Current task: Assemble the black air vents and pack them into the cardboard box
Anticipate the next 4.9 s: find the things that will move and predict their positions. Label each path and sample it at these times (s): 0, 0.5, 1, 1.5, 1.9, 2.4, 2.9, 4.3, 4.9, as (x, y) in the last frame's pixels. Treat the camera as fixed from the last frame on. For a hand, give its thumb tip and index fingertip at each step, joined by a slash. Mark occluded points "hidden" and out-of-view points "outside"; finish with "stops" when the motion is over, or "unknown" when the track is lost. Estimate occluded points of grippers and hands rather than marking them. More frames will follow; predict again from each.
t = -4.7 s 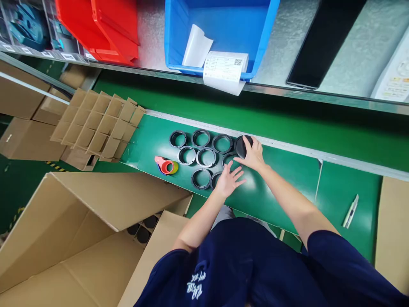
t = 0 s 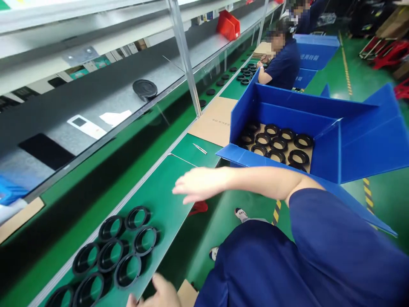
bunch of black plastic rings: (256, 140) (256, 140) (260, 139) (176, 159) (167, 192) (163, 193) stops
bunch of black plastic rings: (280, 153) (280, 153) (280, 153) (280, 153) (280, 153) (280, 153) (284, 152) (199, 152) (182, 158)
left hand: (166, 257)/(137, 269) (242, 185)/(245, 173) (242, 199)/(242, 188) (229, 213)/(227, 198) (179, 259)/(176, 250) (232, 183)/(234, 168) (228, 195)/(234, 187) (181, 182)/(174, 180) (184, 172)/(179, 164)
right hand: (185, 205)/(179, 196) (246, 147)/(256, 138) (258, 141)/(263, 138) (183, 166)/(177, 159) (167, 202)/(162, 197) (245, 120)/(247, 123) (271, 156)/(287, 148) (202, 156)/(195, 150) (185, 162)/(180, 159)

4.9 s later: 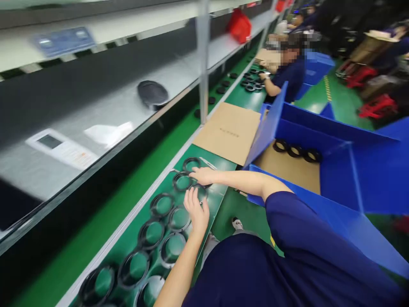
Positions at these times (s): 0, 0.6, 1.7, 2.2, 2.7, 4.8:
bunch of black plastic rings: (194, 176) (201, 180) stops
bunch of black plastic rings: (295, 151) (296, 151) hidden hidden (147, 270) (113, 283)
left hand: (204, 199)/(197, 188) (255, 205)/(265, 198) (269, 206)/(272, 201) (249, 225)/(248, 213) outside (242, 248)/(235, 233)
right hand: (201, 184)/(193, 179) (303, 148)/(308, 148) unknown

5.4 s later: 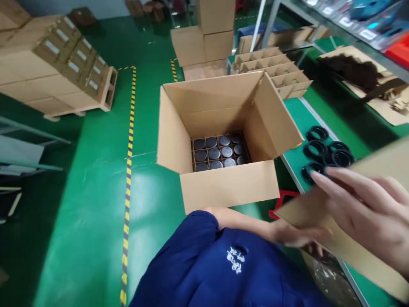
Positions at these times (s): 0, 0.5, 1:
flat cardboard sheet: (358, 217) (216, 112) (228, 133)
left hand: (336, 235)/(329, 253) (174, 126)/(190, 130) (193, 160)/(193, 157)
right hand: (337, 199)/(325, 178) (256, 137)/(237, 126) (241, 137)/(228, 132)

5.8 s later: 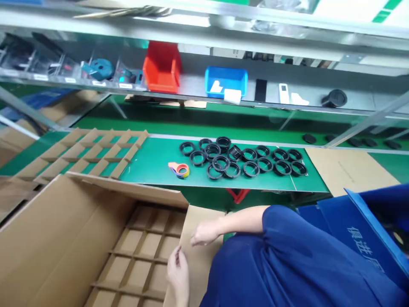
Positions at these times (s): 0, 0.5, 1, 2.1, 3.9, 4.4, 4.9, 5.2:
black louvered air vent: (309, 138) (309, 138) (309, 138) (254, 142) (258, 145) (258, 148) (259, 150) (263, 156)
left hand: (181, 251)/(181, 246) (245, 188)/(240, 190) (255, 163)/(248, 167) (259, 129)/(258, 133) unknown

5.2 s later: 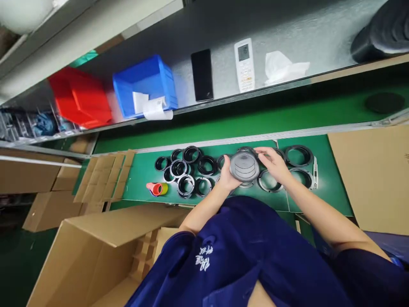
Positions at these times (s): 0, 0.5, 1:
right hand: (259, 153)/(254, 149) (251, 159)/(243, 161) (264, 152)/(251, 151)

